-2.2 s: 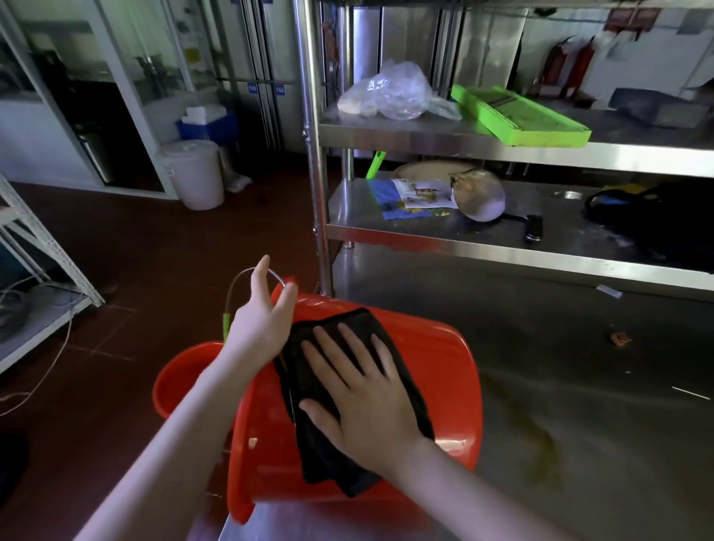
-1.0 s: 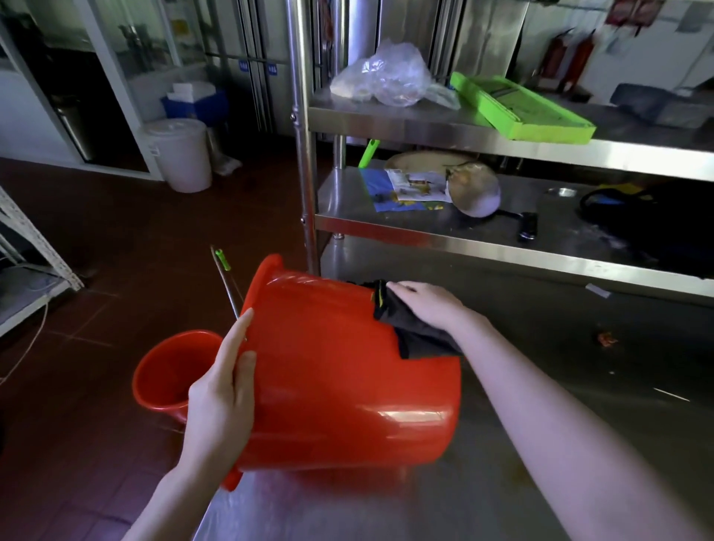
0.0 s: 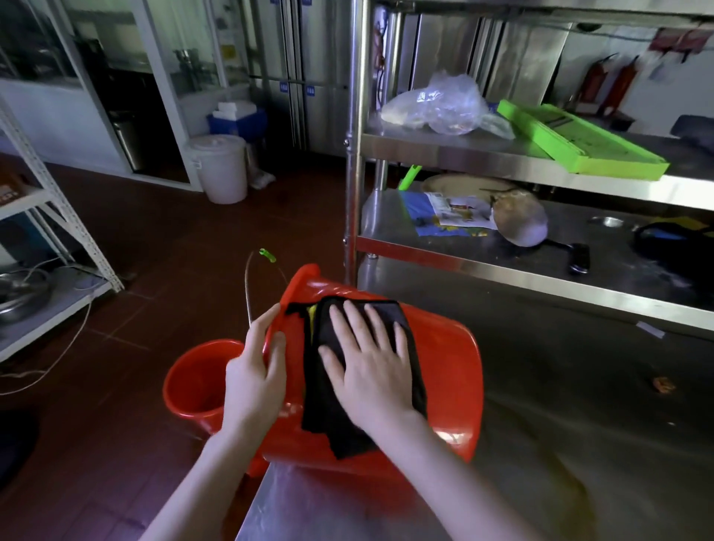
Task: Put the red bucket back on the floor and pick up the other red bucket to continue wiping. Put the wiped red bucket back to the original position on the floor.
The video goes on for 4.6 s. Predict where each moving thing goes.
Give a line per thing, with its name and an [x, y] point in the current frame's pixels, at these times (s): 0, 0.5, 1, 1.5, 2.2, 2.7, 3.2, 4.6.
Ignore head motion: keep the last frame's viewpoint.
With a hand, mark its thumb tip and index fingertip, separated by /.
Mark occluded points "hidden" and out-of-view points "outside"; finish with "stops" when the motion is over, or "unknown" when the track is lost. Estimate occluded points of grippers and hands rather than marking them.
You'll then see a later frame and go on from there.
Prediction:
red plastic bucket: [366, 382] [328, 406] [335, 428] [331, 434] [359, 408] [369, 394] [366, 394] [102, 392]
black and yellow cloth: [357, 374] [359, 376] [417, 380] [386, 433] [466, 380] [487, 450] stops
left hand: [279, 332]/[280, 304] [256, 331]/[240, 287] [255, 334]/[253, 285] [297, 346]/[277, 284] [310, 337]/[307, 264] [390, 422]/[427, 381] [358, 470]/[334, 398] [9, 428]/[2, 411]
right hand: [325, 346]/[337, 310] [321, 346]/[318, 305] [400, 340]/[393, 338] [370, 492]/[368, 387] [498, 401]/[499, 390] [504, 315]/[504, 304] [454, 365]/[479, 359] [177, 379]/[198, 369]

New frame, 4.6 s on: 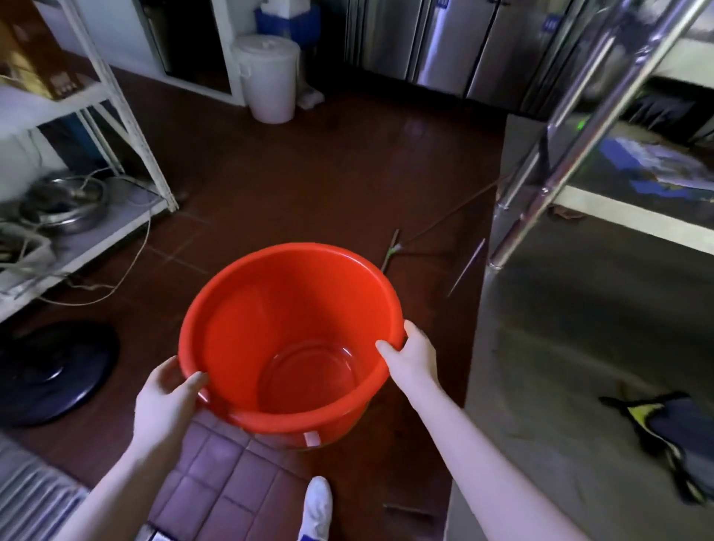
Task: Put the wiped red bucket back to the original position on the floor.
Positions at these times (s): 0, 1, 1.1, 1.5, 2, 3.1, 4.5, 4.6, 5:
red plastic bucket: [295, 344] [250, 420] [251, 416] [260, 390] [263, 382] [358, 403] stops
red plastic bucket: [290, 314] [290, 314] [290, 314] [290, 314] [290, 314] [290, 314] [299, 298] [305, 299] [344, 303]
left hand: [206, 374]/[188, 352] [198, 457]/[194, 456] [200, 453]/[193, 451] [215, 429]/[211, 427] [222, 409]/[212, 401] [327, 423]/[326, 414] [274, 337]/[268, 324] [278, 339]/[274, 325] [315, 341]/[313, 326]
right hand: [378, 340]/[390, 328] [298, 428]/[308, 409] [297, 426]/[308, 406] [304, 399]/[313, 380] [291, 405]/[294, 404] [393, 435]/[394, 427] [324, 336]/[321, 329] [329, 336]/[327, 328] [368, 345]/[367, 333]

